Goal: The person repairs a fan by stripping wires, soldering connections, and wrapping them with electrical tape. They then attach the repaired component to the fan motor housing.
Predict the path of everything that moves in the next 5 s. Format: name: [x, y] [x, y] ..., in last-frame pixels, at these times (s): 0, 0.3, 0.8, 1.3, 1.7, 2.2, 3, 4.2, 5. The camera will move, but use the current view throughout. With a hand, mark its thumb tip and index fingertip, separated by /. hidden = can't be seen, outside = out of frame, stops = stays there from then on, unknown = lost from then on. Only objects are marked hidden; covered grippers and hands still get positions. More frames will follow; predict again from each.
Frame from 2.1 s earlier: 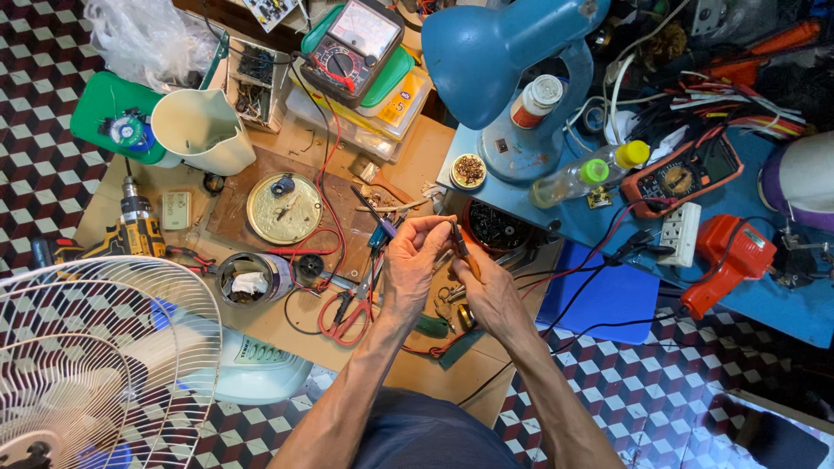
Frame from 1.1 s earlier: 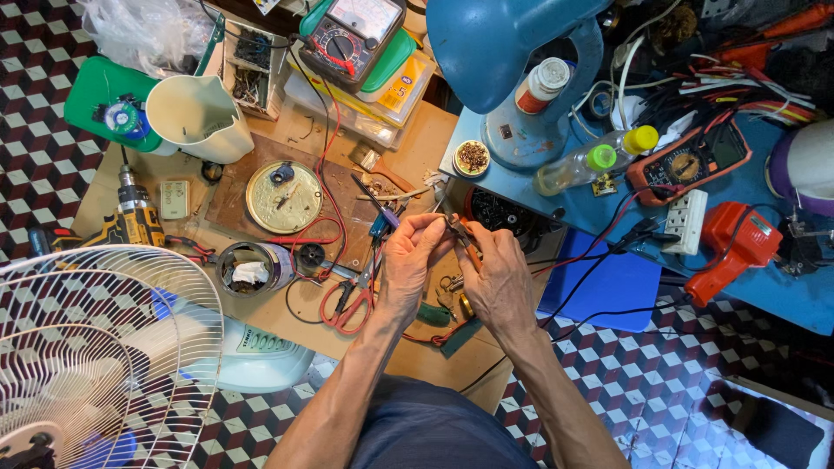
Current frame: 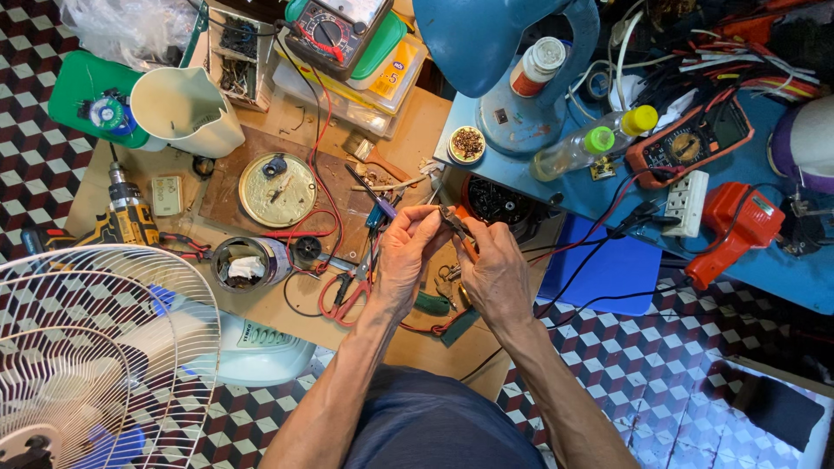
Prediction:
orange-handled pliers: [461, 232] [462, 233] [462, 236] [462, 240] [464, 241] [477, 236] hidden [472, 245] [470, 236]
left hand: [431, 217]/[437, 211] [432, 217]/[438, 211] [434, 218]/[439, 213] [435, 220]/[439, 217] [439, 222]/[441, 218] [460, 211]/[461, 211] [477, 209]/[479, 201] [466, 208]/[462, 204] [461, 206]/[459, 204]
right hand: [456, 246]/[463, 219] [454, 245]/[465, 222] [455, 247]/[467, 227] [458, 251]/[466, 235] [462, 253]/[472, 236] [473, 240]/[480, 241] [475, 236]/[478, 247] [462, 247]/[466, 259] [461, 245]/[465, 261]

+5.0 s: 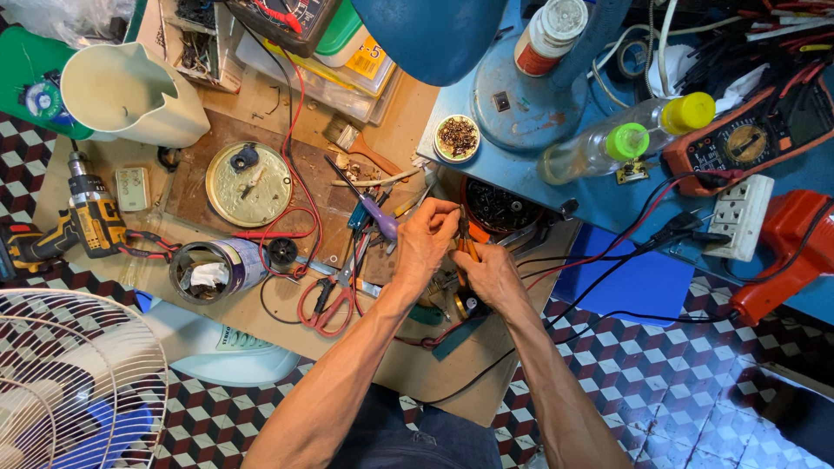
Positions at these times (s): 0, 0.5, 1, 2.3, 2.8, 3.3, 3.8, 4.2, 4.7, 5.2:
orange-handled pliers: [467, 245] [475, 238] [477, 234] [483, 232] [479, 237] [480, 236] [481, 235] [482, 237] [495, 240] [494, 245]
left hand: [455, 214]/[454, 210] [463, 215]/[459, 211] [465, 215]/[463, 212] [476, 210]/[472, 209] [468, 208]/[463, 206] [470, 209]/[466, 208] [470, 209]/[467, 209] [471, 209]/[469, 208] [482, 212]/[480, 206] [467, 210]/[462, 205]
right hand: [457, 256]/[461, 274] [464, 251]/[461, 255] [467, 242]/[460, 249] [479, 246]/[480, 250] [471, 251]/[473, 255] [469, 240]/[466, 241] [471, 238]/[467, 241] [475, 239]/[469, 240] [484, 234]/[479, 250] [478, 242]/[478, 256]

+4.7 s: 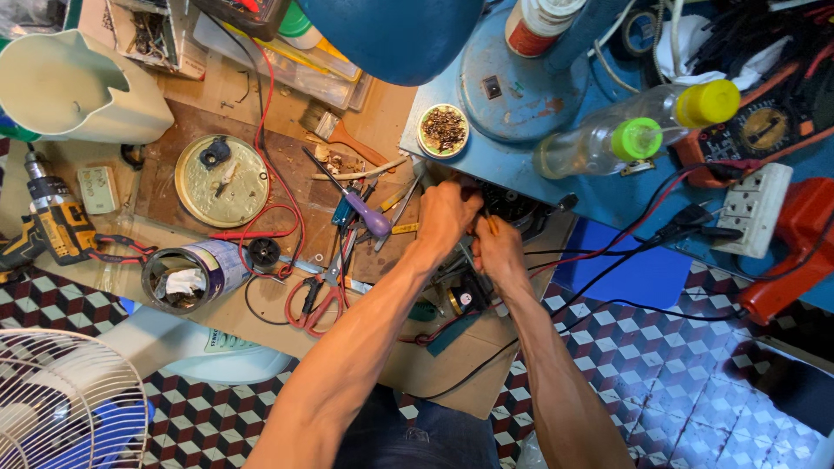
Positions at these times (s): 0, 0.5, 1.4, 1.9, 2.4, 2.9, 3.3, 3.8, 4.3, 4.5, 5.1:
orange-handled pliers: [490, 224] [490, 229] hidden hidden hidden [442, 281] stops
small white plastic shaft: [227, 177] [227, 177] [227, 177] [227, 177] [227, 177] [240, 176] [236, 175] [245, 178] [244, 185] [253, 173] [295, 194]
left hand: [476, 196]/[474, 189] [460, 194]/[455, 187] [216, 387]/[242, 368] [207, 304]/[239, 304] [204, 215]/[202, 212] [216, 185]/[192, 173] [217, 186]/[198, 172] [217, 188]/[206, 180] [213, 182]/[200, 179] [204, 198]/[214, 191] [244, 230]/[256, 218]
right hand: [479, 219]/[473, 235] [472, 227]/[472, 240] [279, 374]/[271, 354] [219, 316]/[225, 305] [266, 271]/[274, 270] [295, 264]/[298, 263] [296, 259]/[299, 260] [245, 208]/[250, 209] [240, 199]/[244, 200] [229, 193]/[235, 191] [246, 223]/[251, 213]

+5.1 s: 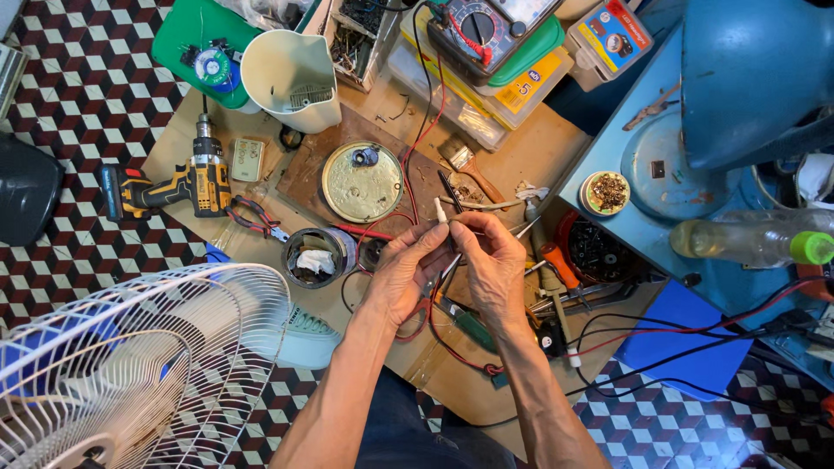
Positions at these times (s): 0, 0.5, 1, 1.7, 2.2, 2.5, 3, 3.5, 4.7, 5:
small white plastic shaft: [440, 211] [441, 211] [444, 216] [448, 215] [417, 218] [389, 222] [341, 240] [337, 234] [423, 240] [429, 249]
left hand: [436, 232]/[441, 225] [437, 231]/[442, 224] [434, 234]/[437, 229] [443, 235]/[444, 223] [412, 237]/[419, 226] [384, 239]/[391, 235] [336, 255]/[344, 252] [331, 250]/[340, 245] [414, 263]/[425, 250] [418, 269]/[431, 256]
right hand: [455, 228]/[454, 220] [460, 227]/[457, 222] [457, 232]/[456, 226] [464, 240]/[454, 224] [446, 243]/[430, 228] [412, 245]/[398, 234] [369, 201]/[371, 194] [369, 200]/[374, 193] [435, 258]/[435, 248] [436, 266]/[427, 245]

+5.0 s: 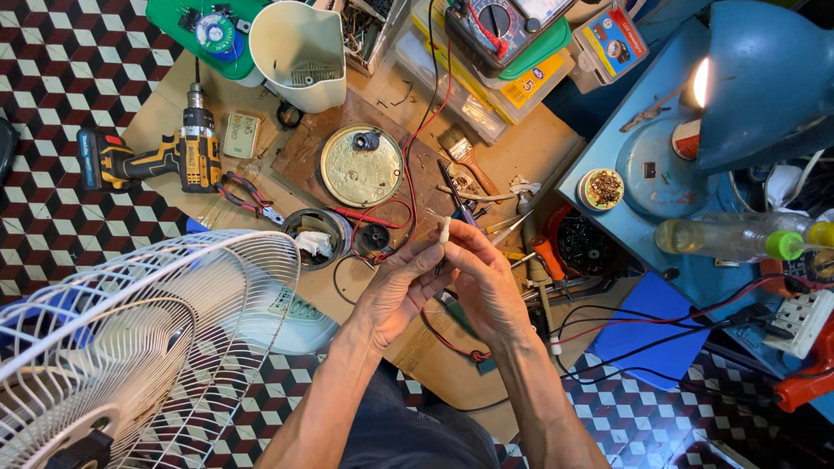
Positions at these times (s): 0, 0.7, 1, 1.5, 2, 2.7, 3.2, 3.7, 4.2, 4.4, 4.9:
small white plastic shaft: [444, 232] [410, 234] [389, 232] [396, 243] [406, 255] [372, 240] [367, 233] [410, 229] [507, 272] [514, 278] [505, 275]
small black plastic gear: [366, 141] [366, 141] [366, 141] [366, 141] [366, 141] [364, 137] [370, 147] [448, 187] [506, 246] [504, 253] [509, 259]
left hand: [433, 251]/[444, 239] [399, 253]/[412, 245] [382, 251]/[397, 242] [390, 261]/[403, 257] [400, 272]/[413, 270] [367, 255]/[380, 251] [364, 246]/[379, 245] [405, 246]/[416, 241] [496, 289]/[500, 282] [499, 295]/[505, 291] [508, 284]/[518, 286]
right hand: [453, 248]/[444, 228] [421, 247]/[411, 235] [401, 242]/[391, 233] [408, 253]/[401, 245] [419, 264]/[409, 257] [371, 151]/[368, 122] [369, 158]/[366, 133] [472, 184]/[466, 178] [554, 267]/[522, 244] [552, 277]/[509, 258] [545, 288]/[531, 262]

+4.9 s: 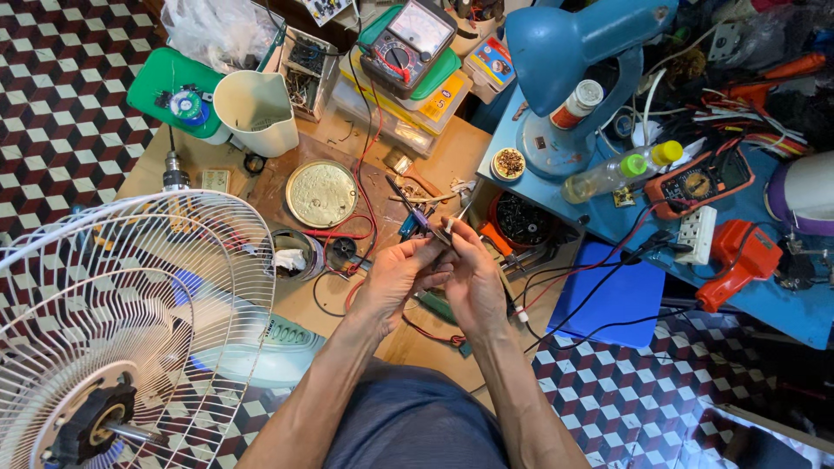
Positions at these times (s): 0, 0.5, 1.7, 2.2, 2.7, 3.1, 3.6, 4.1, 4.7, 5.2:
small black plastic gear: [439, 233] [448, 247] [453, 269] [454, 274] [461, 270] [460, 272] [471, 274] [490, 281] [489, 276] [470, 286]
left hand: [433, 243]/[445, 247] [442, 256]/[438, 244] [436, 278]/[430, 262] [438, 281]/[435, 266] [438, 275]/[434, 261] [437, 277]/[436, 263] [450, 280]/[449, 272] [465, 282]/[464, 272] [467, 282]/[467, 270] [468, 286]/[457, 250]
right hand: [462, 241]/[449, 226] [463, 242]/[453, 237] [449, 268]/[437, 258] [447, 274]/[436, 266] [453, 271]/[445, 263] [469, 266]/[449, 263] [471, 271]/[457, 274] [479, 273]/[468, 277] [482, 270]/[473, 276] [483, 269]/[474, 269]

